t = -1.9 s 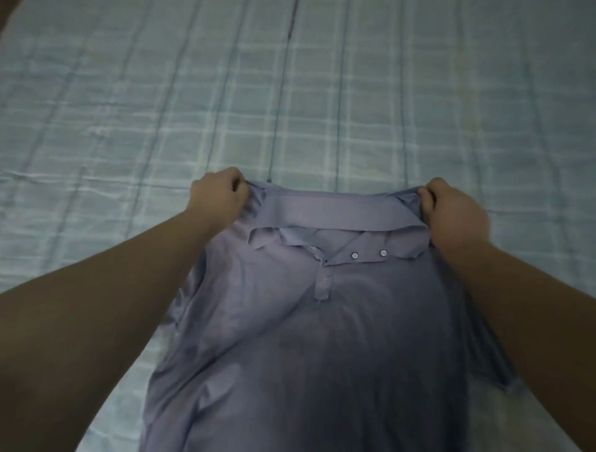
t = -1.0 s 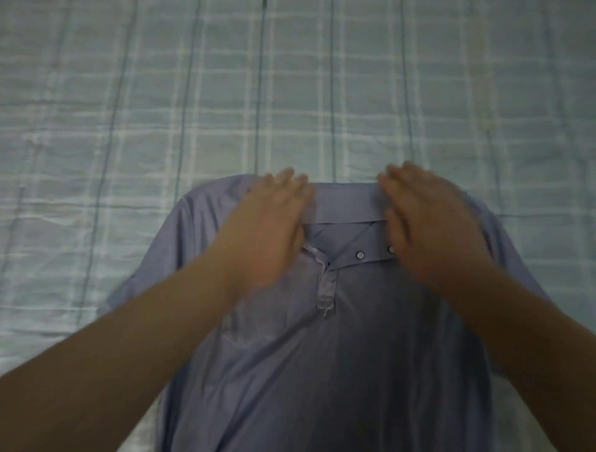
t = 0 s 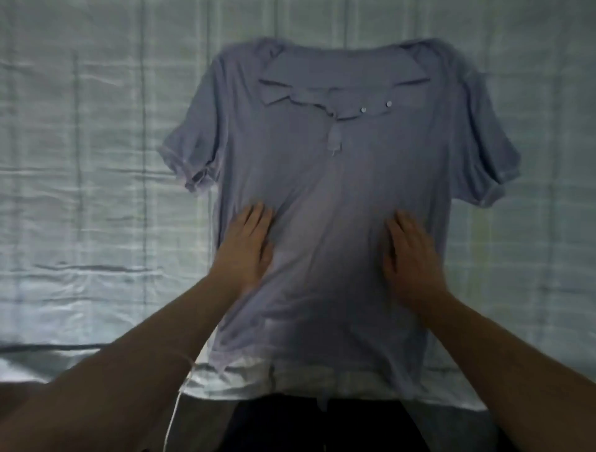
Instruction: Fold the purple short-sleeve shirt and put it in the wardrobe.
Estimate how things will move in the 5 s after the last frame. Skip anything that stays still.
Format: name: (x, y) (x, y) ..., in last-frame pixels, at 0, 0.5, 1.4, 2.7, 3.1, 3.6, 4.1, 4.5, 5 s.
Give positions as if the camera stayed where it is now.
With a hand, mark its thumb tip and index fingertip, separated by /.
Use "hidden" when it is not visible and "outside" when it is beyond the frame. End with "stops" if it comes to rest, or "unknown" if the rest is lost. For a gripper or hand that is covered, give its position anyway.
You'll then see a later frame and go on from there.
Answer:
purple short-sleeve shirt: (331, 205) (328, 200) (329, 208) (342, 201) (326, 185) (315, 180) (309, 173) (333, 191) (325, 201)
left hand: (269, 243)/(264, 215) (236, 326)/(228, 334) (221, 351)/(212, 359) (173, 142)/(171, 142) (124, 105)/(137, 127) (136, 125)/(142, 128) (151, 102)/(146, 101) (264, 142)/(266, 132) (246, 195)/(237, 168)
right hand: (388, 252)/(393, 223) (396, 349)/(409, 351) (434, 364)/(441, 364) (216, 143)/(214, 125) (190, 136)/(190, 104) (184, 144)/(188, 112) (207, 133)/(211, 100) (283, 144)/(294, 104) (261, 139)/(262, 104)

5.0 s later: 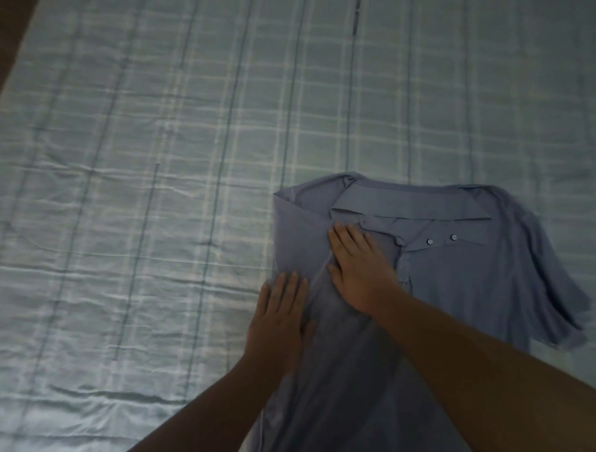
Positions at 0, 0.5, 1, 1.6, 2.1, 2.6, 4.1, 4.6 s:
purple short-sleeve shirt: (400, 326) (400, 326) (399, 338) (412, 335) (415, 336) (410, 340) (411, 364) (408, 377)
left hand: (311, 317)/(301, 284) (382, 333)/(378, 304) (556, 348)/(554, 338) (576, 362)/(569, 352) (588, 354)/(580, 345) (586, 346)/(580, 337) (483, 371)/(475, 334) outside
right hand: (330, 260)/(333, 226) (435, 288)/(434, 263) (586, 302)/(587, 292) outside outside outside (509, 287)/(512, 262) outside

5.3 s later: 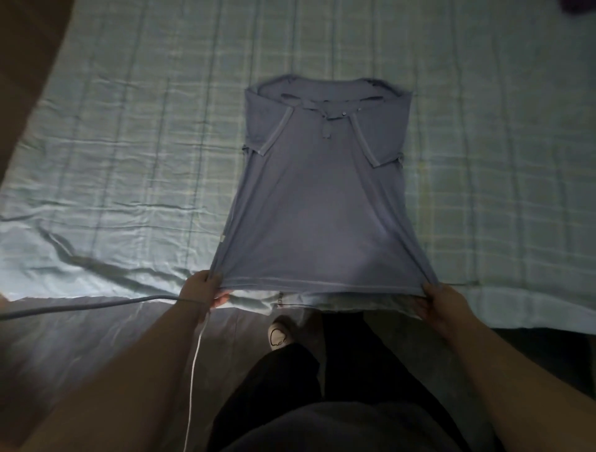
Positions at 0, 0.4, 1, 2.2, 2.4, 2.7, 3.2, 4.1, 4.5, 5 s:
purple short-sleeve shirt: (326, 191) (329, 225) (332, 190) (326, 155) stops
left hand: (221, 275)/(224, 279) (204, 309)/(207, 312) (209, 234)/(215, 234) (244, 106)/(249, 107) (258, 116)/(244, 98) (314, 127)/(315, 112) (316, 131)/(313, 115) (272, 197)/(267, 178) (318, 157)/(317, 156) (417, 122)/(396, 119)
right hand: (422, 285)/(420, 283) (460, 323)/(460, 318) (470, 231)/(462, 224) (407, 106)/(404, 106) (403, 104)/(409, 97) (347, 126)/(350, 112) (343, 129)/(347, 113) (377, 191)/(383, 172) (400, 189)/(405, 177) (397, 192)/(408, 191)

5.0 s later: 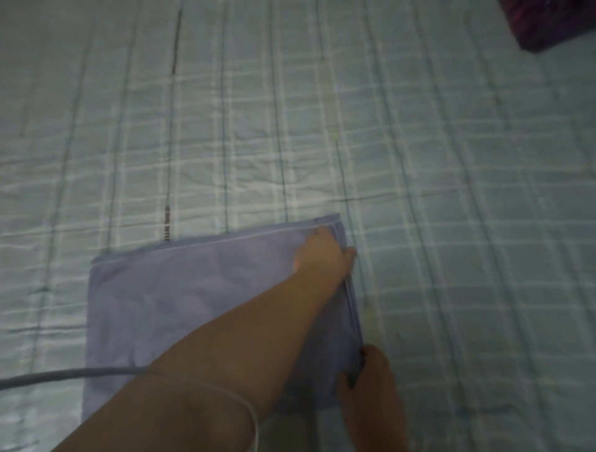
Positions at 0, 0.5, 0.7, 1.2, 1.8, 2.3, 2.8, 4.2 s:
purple short-sleeve shirt: (219, 312) (219, 311) (213, 314) (168, 323) (153, 334) (144, 330) (144, 330) (136, 384)
left hand: (350, 247)/(323, 237) (324, 246)/(321, 238) (316, 248)/(315, 245) (145, 240)/(132, 251) (87, 280)/(84, 269) (91, 424)/(102, 376) (110, 436)/(123, 382) (61, 394)/(59, 398)
right hand: (335, 371)/(355, 357) (335, 364)/(349, 359) (317, 376)/(330, 365) (132, 419)/(155, 377) outside/(75, 404) (159, 428)/(161, 381) (188, 422)/(187, 385) (199, 357)/(194, 353)

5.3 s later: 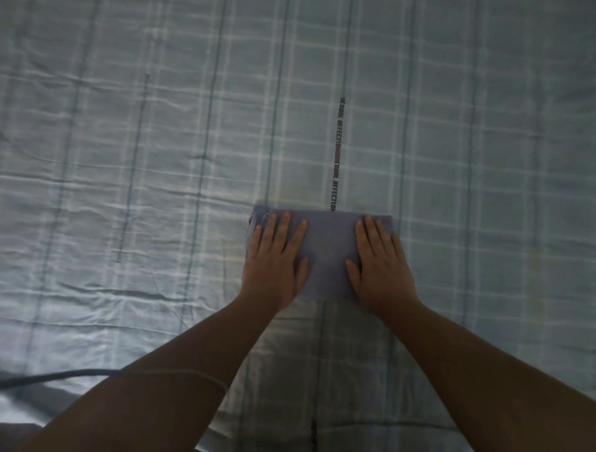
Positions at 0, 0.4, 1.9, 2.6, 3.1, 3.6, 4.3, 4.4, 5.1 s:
purple short-sleeve shirt: (326, 255) (326, 255) outside hidden hidden hidden hidden hidden hidden
right hand: (348, 259)/(362, 224) (348, 256)/(361, 223) outside unknown

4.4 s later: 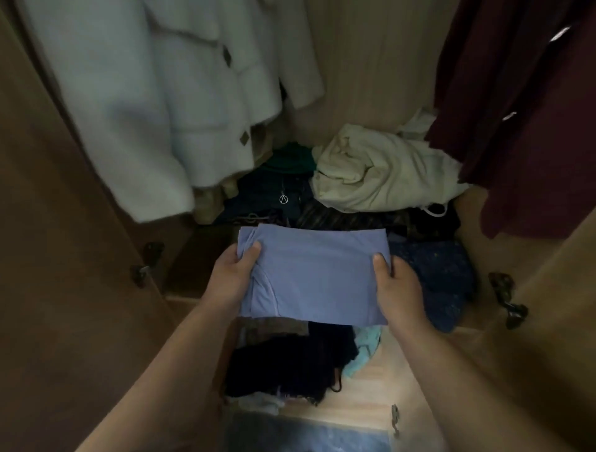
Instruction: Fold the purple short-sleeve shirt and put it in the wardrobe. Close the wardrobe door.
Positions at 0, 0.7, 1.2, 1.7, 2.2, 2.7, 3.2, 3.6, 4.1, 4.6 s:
purple short-sleeve shirt: (315, 275) (313, 256) (303, 251) stops
wooden wardrobe door: (540, 345) (540, 345) (540, 345) (540, 345) (540, 345) outside outside (454, 247) (427, 211) (384, 267)
left hand: (258, 239)/(262, 242) (276, 232)/(260, 226) (306, 250)/(301, 230) (314, 267)/(312, 247) outside/(481, 438) outside outside (301, 397)/(301, 360) (260, 327)/(264, 309) (174, 423)/(174, 394)
right hand: (376, 253)/(372, 267) (355, 240)/(369, 239) (317, 247)/(324, 233) (338, 262)/(345, 242) outside outside outside (341, 429)/(351, 365) (315, 324)/(330, 273) (263, 403)/(259, 364)

